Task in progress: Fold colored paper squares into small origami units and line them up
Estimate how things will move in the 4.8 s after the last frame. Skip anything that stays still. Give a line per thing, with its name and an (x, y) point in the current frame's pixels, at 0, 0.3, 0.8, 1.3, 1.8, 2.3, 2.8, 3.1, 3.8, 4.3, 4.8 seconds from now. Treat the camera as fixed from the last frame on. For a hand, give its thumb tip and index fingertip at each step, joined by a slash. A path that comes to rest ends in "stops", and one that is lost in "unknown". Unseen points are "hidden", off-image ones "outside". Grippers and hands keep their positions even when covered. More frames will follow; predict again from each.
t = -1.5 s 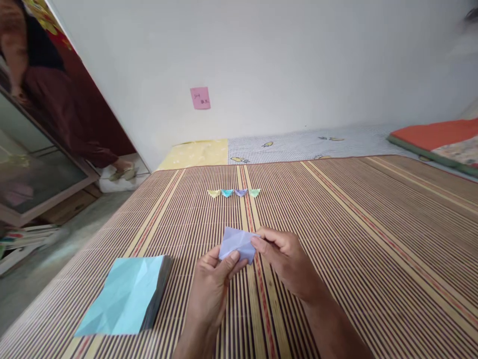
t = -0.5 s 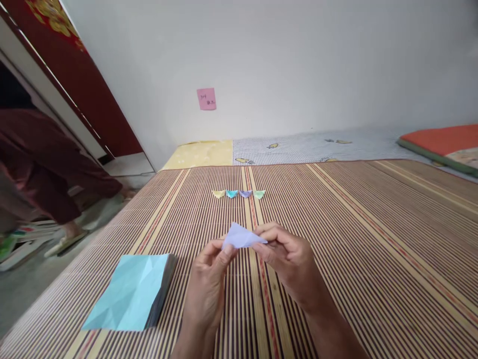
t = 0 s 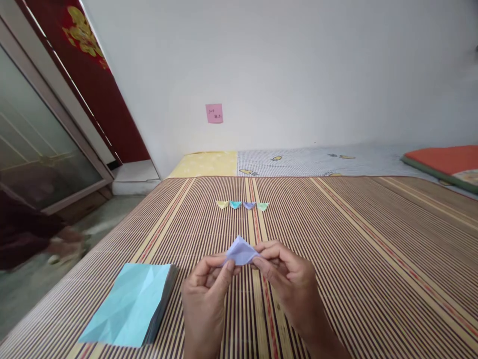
lavender origami paper: (240, 251) (241, 254) (244, 260) (250, 281) (255, 275) (235, 258) (253, 270) (259, 270) (257, 268) (264, 263) (247, 270)
left hand: (234, 262)/(229, 261) (235, 261)/(229, 262) (243, 262)/(230, 248) (249, 264)/(245, 277) (246, 262)/(246, 274) (228, 253)/(224, 262) (245, 260)/(242, 270) (250, 263)/(246, 272) (243, 258)/(240, 262) (267, 275)/(251, 269) (246, 266)/(238, 266)
right hand: (256, 258)/(256, 266) (254, 259)/(257, 269) (260, 260)/(263, 267) (265, 266)/(259, 262) (254, 257)/(259, 272) (236, 283)/(240, 296) (253, 254)/(255, 267) (266, 245)/(266, 270) (250, 268)/(246, 262) (258, 257)/(253, 257) (259, 265)/(246, 270)

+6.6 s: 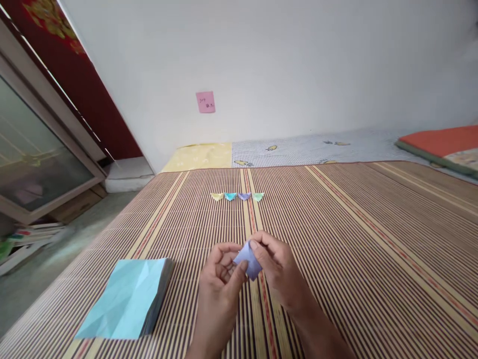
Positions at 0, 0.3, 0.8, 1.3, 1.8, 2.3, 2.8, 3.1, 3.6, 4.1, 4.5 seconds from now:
lavender origami paper: (249, 259) (252, 262) (257, 259) (238, 249) (235, 252) (242, 261) (248, 271) (255, 273) (239, 245) (247, 250) (241, 251)
left hand: (248, 257)/(242, 250) (248, 264)/(250, 265) (245, 271)/(249, 255) (233, 262)/(234, 247) (230, 258)/(233, 248) (240, 259)/(238, 259) (245, 259)/(246, 267) (250, 263)/(251, 279) (234, 252)/(235, 257) (238, 255)/(233, 245) (230, 255)/(236, 251)
right hand: (250, 241)/(248, 255) (251, 242)/(246, 254) (255, 240)/(251, 250) (250, 250)/(241, 234) (245, 254)/(240, 259) (247, 255)/(251, 265) (246, 260)/(249, 259) (247, 251)/(257, 267) (243, 251)/(250, 265) (248, 254)/(257, 269) (248, 255)/(239, 254)

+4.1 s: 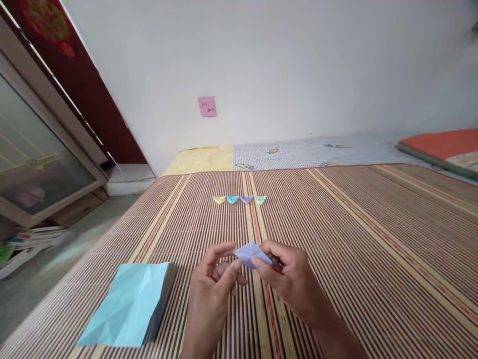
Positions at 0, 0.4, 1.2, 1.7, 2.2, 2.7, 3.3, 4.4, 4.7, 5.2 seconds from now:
lavender origami paper: (252, 254) (246, 255) (239, 254) (239, 255) (236, 266) (245, 269) (240, 259) (239, 254) stops
left hand: (242, 259)/(237, 249) (235, 259)/(240, 255) (235, 257)/(231, 263) (236, 256)/(226, 246) (232, 256)/(235, 264) (244, 259)/(247, 272) (237, 253)/(241, 252) (239, 257)/(235, 255) (242, 258)/(242, 257) (237, 251)/(244, 255)
right hand: (253, 258)/(262, 274) (254, 259)/(244, 259) (248, 258)/(249, 266) (246, 258)/(250, 268) (246, 262)/(255, 282) (248, 255)/(244, 262) (244, 261)/(237, 257) (247, 262)/(240, 261) (251, 256)/(248, 265) (251, 255)/(249, 260)

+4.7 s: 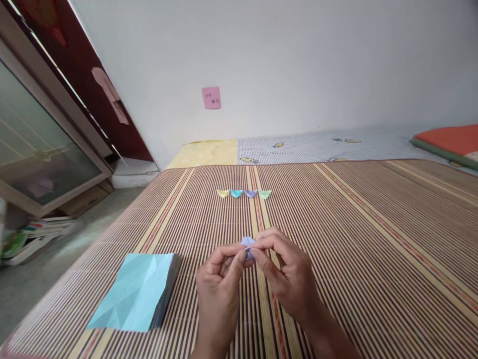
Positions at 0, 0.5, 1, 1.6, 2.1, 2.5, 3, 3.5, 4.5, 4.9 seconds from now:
lavender origami paper: (248, 248) (246, 248) (246, 246) (247, 250) (247, 253) (252, 247) (249, 259) (246, 260) (245, 260) (247, 250)
left hand: (247, 250)/(247, 250) (242, 243)/(249, 248) (244, 247)/(245, 245) (246, 249)/(253, 246) (251, 250)/(259, 253) (250, 250)/(250, 255) (246, 252)/(243, 259) (245, 251)/(244, 255) (232, 251)/(234, 243) (245, 251)/(239, 243)
right hand: (256, 249)/(254, 258) (256, 248)/(255, 253) (256, 250)/(253, 256) (254, 247)/(256, 255) (252, 245)/(251, 255) (257, 240)/(256, 249) (247, 249)/(245, 256) (246, 258)/(245, 261) (254, 246)/(245, 246) (256, 243)/(254, 259)

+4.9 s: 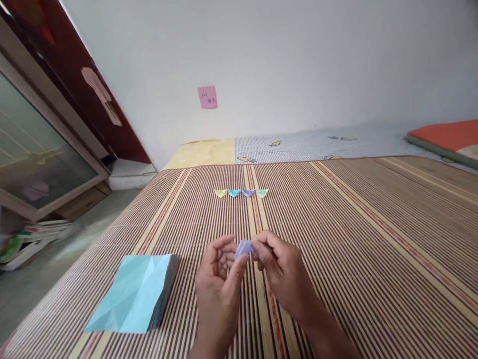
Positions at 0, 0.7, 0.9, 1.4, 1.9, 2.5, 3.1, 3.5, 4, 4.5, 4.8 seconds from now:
left hand: (241, 250)/(235, 242) (235, 251)/(240, 267) (234, 251)/(237, 269) (231, 247)/(236, 245) (233, 245)/(233, 250) (238, 245)/(238, 249) (233, 244)/(235, 247) (236, 246)/(235, 247) (236, 247)/(234, 254) stops
right hand: (252, 242)/(251, 257) (243, 254)/(249, 272) (245, 250)/(256, 273) (248, 250)/(248, 262) (242, 255)/(248, 266) (246, 253)/(243, 260) (252, 251)/(248, 256) (254, 249)/(251, 257) (253, 252)/(249, 260) stops

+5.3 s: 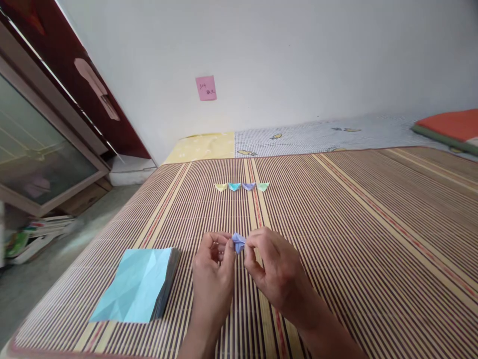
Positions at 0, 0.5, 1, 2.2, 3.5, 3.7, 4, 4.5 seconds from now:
lavender origami paper: (238, 242) (243, 250) (247, 250) (242, 247) stops
left hand: (233, 239)/(230, 244) (240, 247)/(241, 253) (240, 245)/(241, 252) (247, 243)/(246, 237) (247, 246)/(250, 235) (240, 244)/(244, 235) (235, 241)/(236, 234) (231, 234)/(241, 236)
right hand: (251, 246)/(248, 255) (254, 246)/(246, 251) (254, 245)/(254, 257) (246, 244)/(242, 247) (247, 242)/(246, 251) (246, 246)/(243, 252) (250, 246)/(241, 250) (253, 248)/(237, 244)

